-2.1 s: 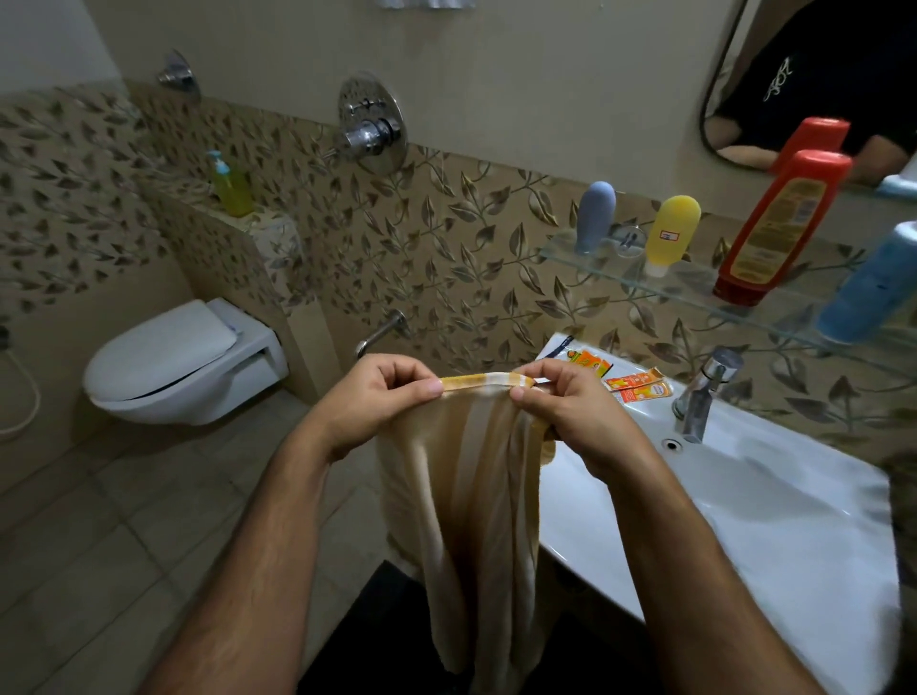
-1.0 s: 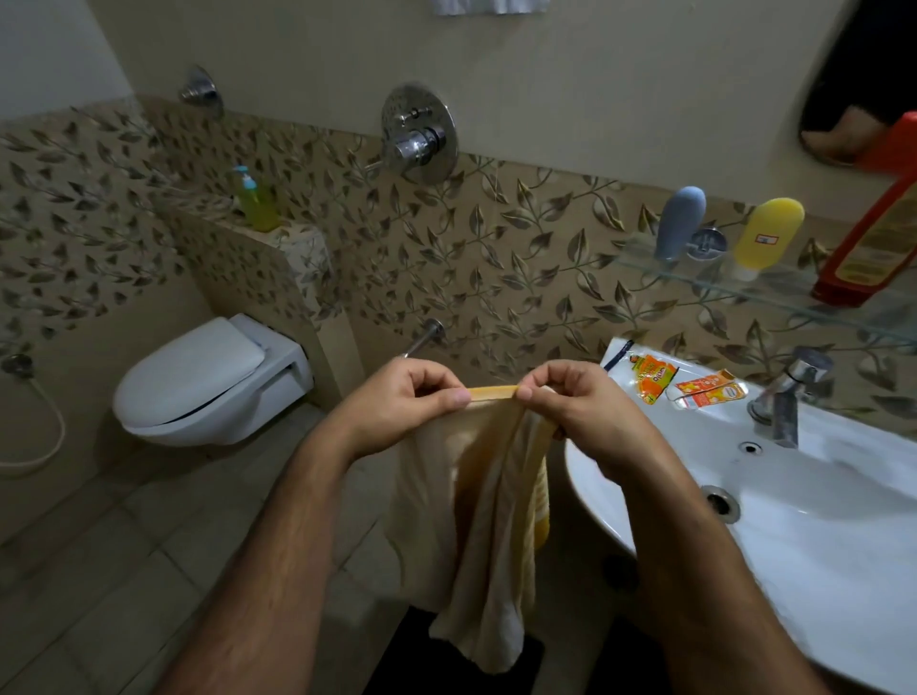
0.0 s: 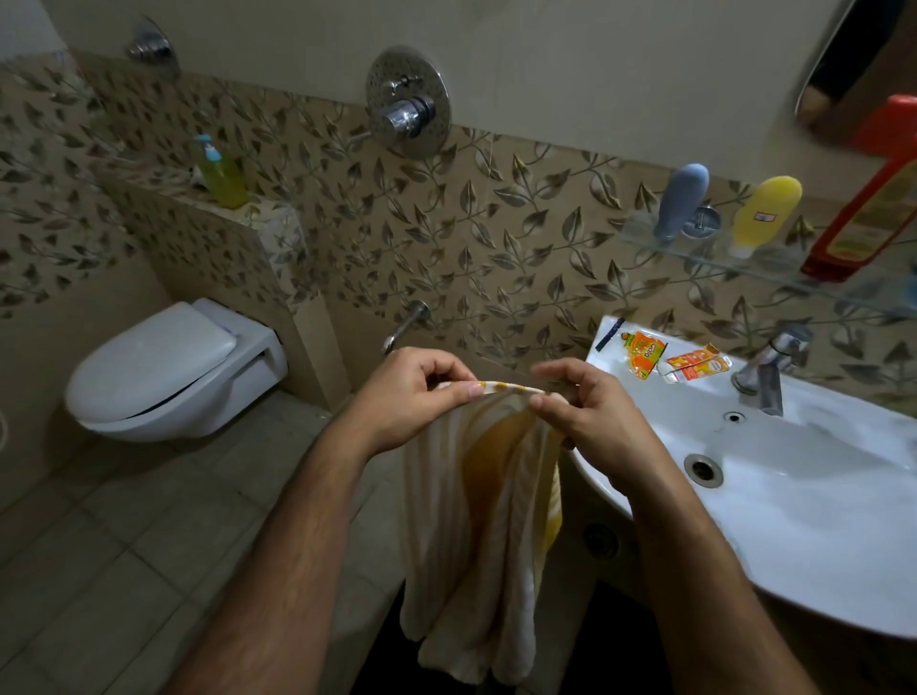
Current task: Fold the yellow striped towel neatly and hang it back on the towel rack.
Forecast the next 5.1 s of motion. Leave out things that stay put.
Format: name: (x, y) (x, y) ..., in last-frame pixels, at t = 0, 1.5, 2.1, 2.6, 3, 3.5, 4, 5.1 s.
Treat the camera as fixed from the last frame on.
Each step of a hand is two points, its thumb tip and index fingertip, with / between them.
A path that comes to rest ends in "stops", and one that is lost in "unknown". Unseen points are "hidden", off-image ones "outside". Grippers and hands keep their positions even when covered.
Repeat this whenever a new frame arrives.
yellow striped towel: (480, 527) (475, 528) (463, 548) (456, 540) (464, 535) (471, 523) (467, 540) (415, 480)
left hand: (480, 387)/(478, 393) (441, 403)/(441, 408) (487, 417)/(481, 418) (469, 381)/(474, 391) (483, 381)/(487, 386) (473, 376)/(491, 376) (470, 379)/(501, 378) (446, 302)/(434, 318)
right hand: (529, 396)/(524, 373) (528, 395)/(527, 406) (488, 423)/(488, 427) (502, 410)/(494, 390) (503, 420)/(491, 415) (482, 384)/(486, 392) (482, 385)/(491, 392) (441, 413)/(424, 421)

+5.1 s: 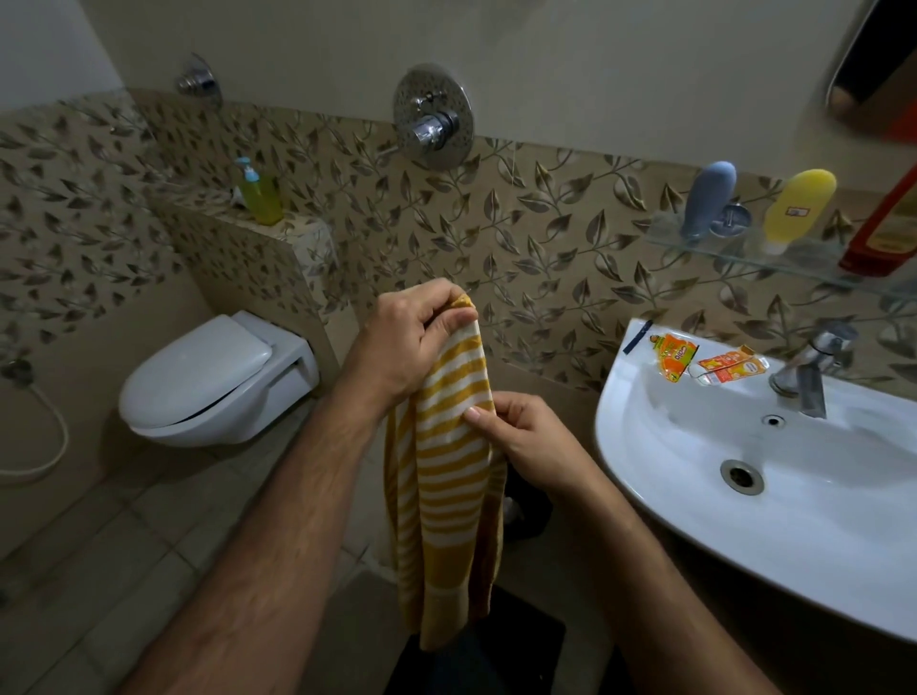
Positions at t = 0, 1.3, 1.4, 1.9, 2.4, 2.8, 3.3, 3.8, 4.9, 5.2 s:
yellow striped towel: (444, 473) (473, 484) (466, 469) (419, 458) (494, 488) (508, 494) (484, 489) (479, 517) (471, 452) (489, 463)
left hand: (472, 301)/(461, 317) (398, 321)/(392, 322) (400, 301)/(394, 302) (378, 249)/(374, 249) (355, 338)/(356, 360) (400, 364)/(403, 381) (449, 365)/(441, 370) (469, 379)/(476, 375) (428, 281)/(439, 276) (444, 279)/(455, 272)
right hand: (468, 409)/(452, 418) (500, 394)/(517, 399) (501, 390)/(525, 399) (493, 427)/(498, 429) (505, 367)/(521, 389) (562, 357)/(557, 370) (520, 363)/(526, 377) (483, 375)/(496, 387) (494, 401)/(492, 404) (505, 390)/(507, 403)

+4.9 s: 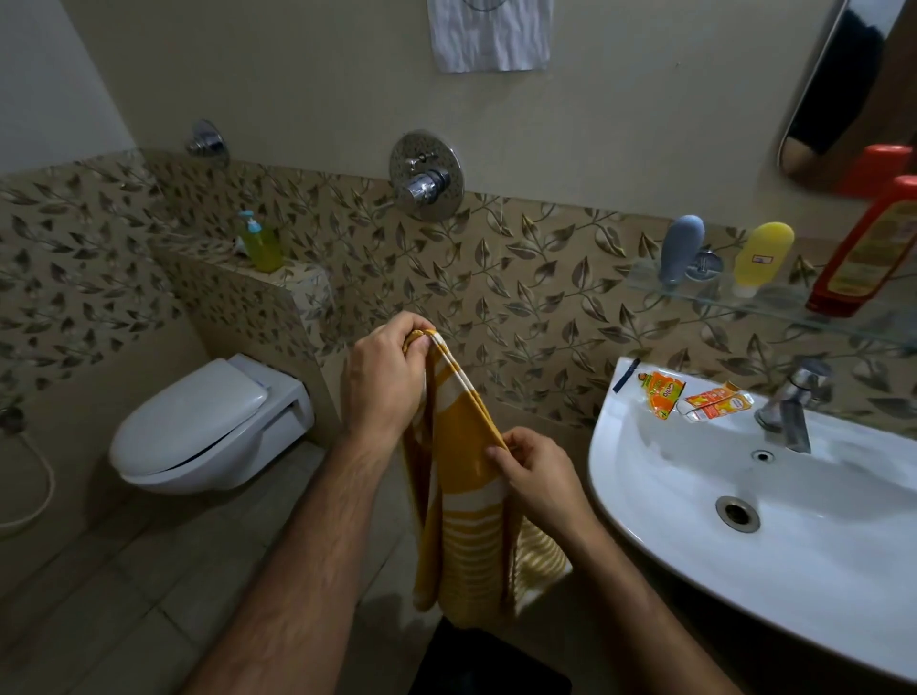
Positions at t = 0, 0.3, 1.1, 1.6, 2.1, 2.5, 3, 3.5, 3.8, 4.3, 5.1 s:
yellow striped towel: (466, 494) (483, 505) (492, 516) (501, 527) (501, 527) (484, 509) (496, 519) (515, 542) (514, 561) (480, 510) (501, 510)
left hand: (422, 331)/(432, 326) (437, 329)/(447, 322) (450, 331)/(463, 328) (461, 339)/(474, 336) (455, 337)/(465, 336) (455, 340)/(461, 339) (438, 352)/(444, 352) (465, 426)/(457, 381) (495, 436)/(515, 411) (484, 384)/(487, 380) (437, 356)/(438, 352)
right hand: (487, 443)/(485, 446) (497, 432)/(499, 445) (506, 420)/(498, 406) (501, 414)/(507, 410) (503, 432)/(506, 399) (511, 428)/(523, 418) (522, 423)/(517, 421) (530, 411)/(529, 419) (500, 434)/(504, 439) (504, 445)/(510, 425) (548, 421)/(531, 421)

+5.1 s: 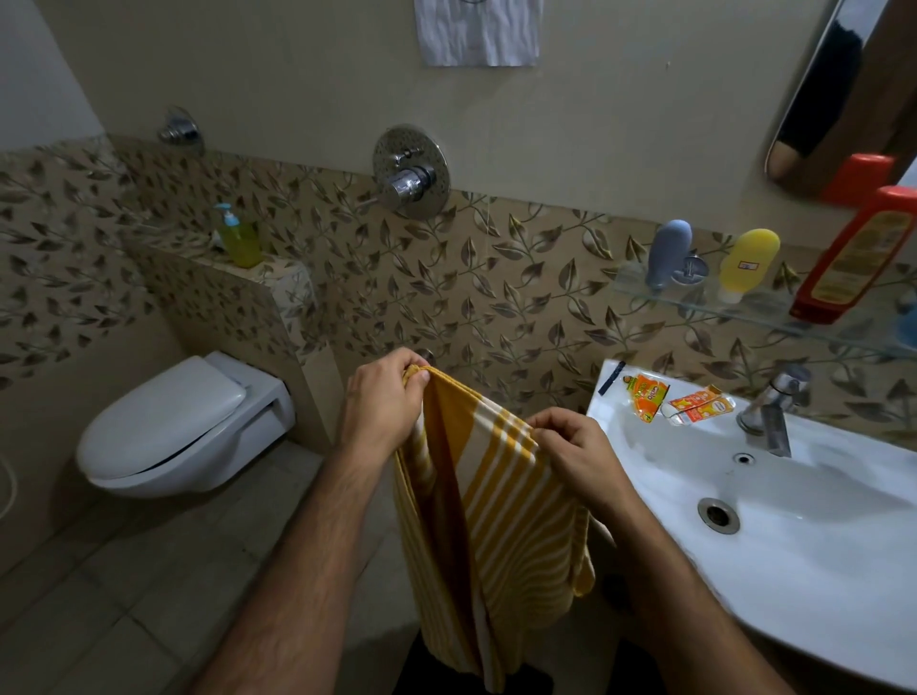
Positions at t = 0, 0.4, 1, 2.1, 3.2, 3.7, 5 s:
yellow striped towel: (487, 523) (482, 533) (504, 569) (472, 532) (485, 545) (501, 553) (477, 533)
left hand: (422, 363)/(423, 359) (413, 381)/(415, 378) (489, 446)/(507, 422) (456, 386)/(459, 383) (462, 436)/(446, 379) (485, 423)/(487, 425) (421, 398)/(419, 397)
right hand: (535, 431)/(518, 431) (520, 438)/(517, 444) (493, 441)/(494, 446) (528, 437)/(535, 443) (518, 420)/(524, 436) (508, 454)/(525, 455) (544, 446)/(537, 434)

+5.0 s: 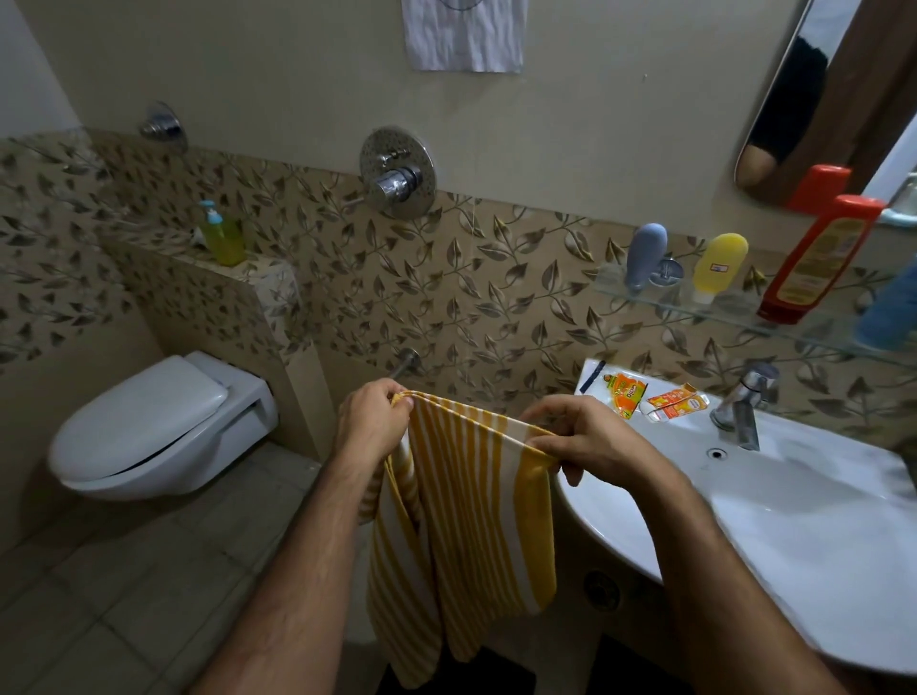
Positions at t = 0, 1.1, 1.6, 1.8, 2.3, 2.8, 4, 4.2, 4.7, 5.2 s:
yellow striped towel: (461, 523) (469, 514) (474, 536) (458, 533) (458, 537) (483, 536) (437, 469) (435, 475) (429, 451) (442, 392)
left hand: (407, 393)/(405, 393) (401, 396)/(375, 379) (406, 390)/(402, 399) (439, 392)/(434, 402) (470, 394)/(472, 410) (467, 395)/(475, 411) (401, 304)/(414, 317) (369, 306)/(381, 319) (277, 306)/(285, 310) (234, 232)/(253, 244)
right hand: (526, 438)/(520, 426) (544, 410)/(537, 390) (526, 426)/(504, 405) (497, 430)/(492, 428) (461, 412)/(474, 416) (462, 406)/(478, 403) (508, 484)/(526, 471) (531, 487)/(532, 489) (583, 352)/(565, 350) (554, 259)/(555, 246)

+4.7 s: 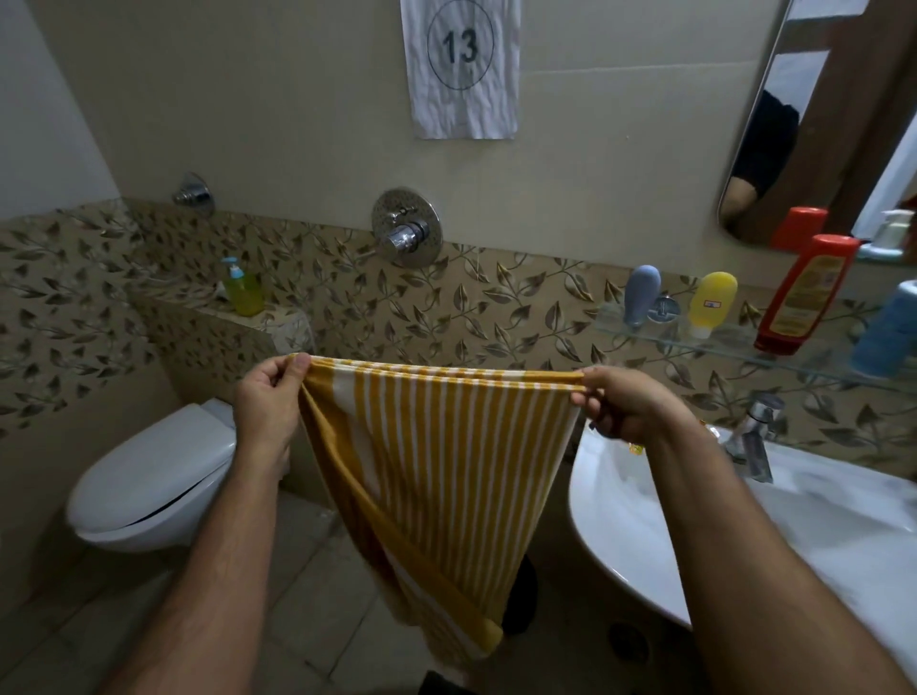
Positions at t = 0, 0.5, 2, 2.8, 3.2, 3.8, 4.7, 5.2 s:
yellow striped towel: (441, 487) (453, 429) (472, 431) (466, 347) (477, 385) (446, 397) (486, 434) (465, 407)
left hand: (299, 353)/(307, 356) (263, 289)/(280, 298) (337, 358)/(361, 373) (372, 169)/(388, 189) (359, 193)/(371, 217) (369, 231)/(373, 253) (347, 339)/(369, 355) (346, 315)/(353, 309)
right hand: (585, 387)/(568, 386) (551, 303)/(552, 291) (532, 222)/(520, 230) (653, 179)/(620, 213) (634, 243)/(607, 266) (577, 325)/(568, 328) (545, 253)/(529, 271) (575, 241)/(553, 259)

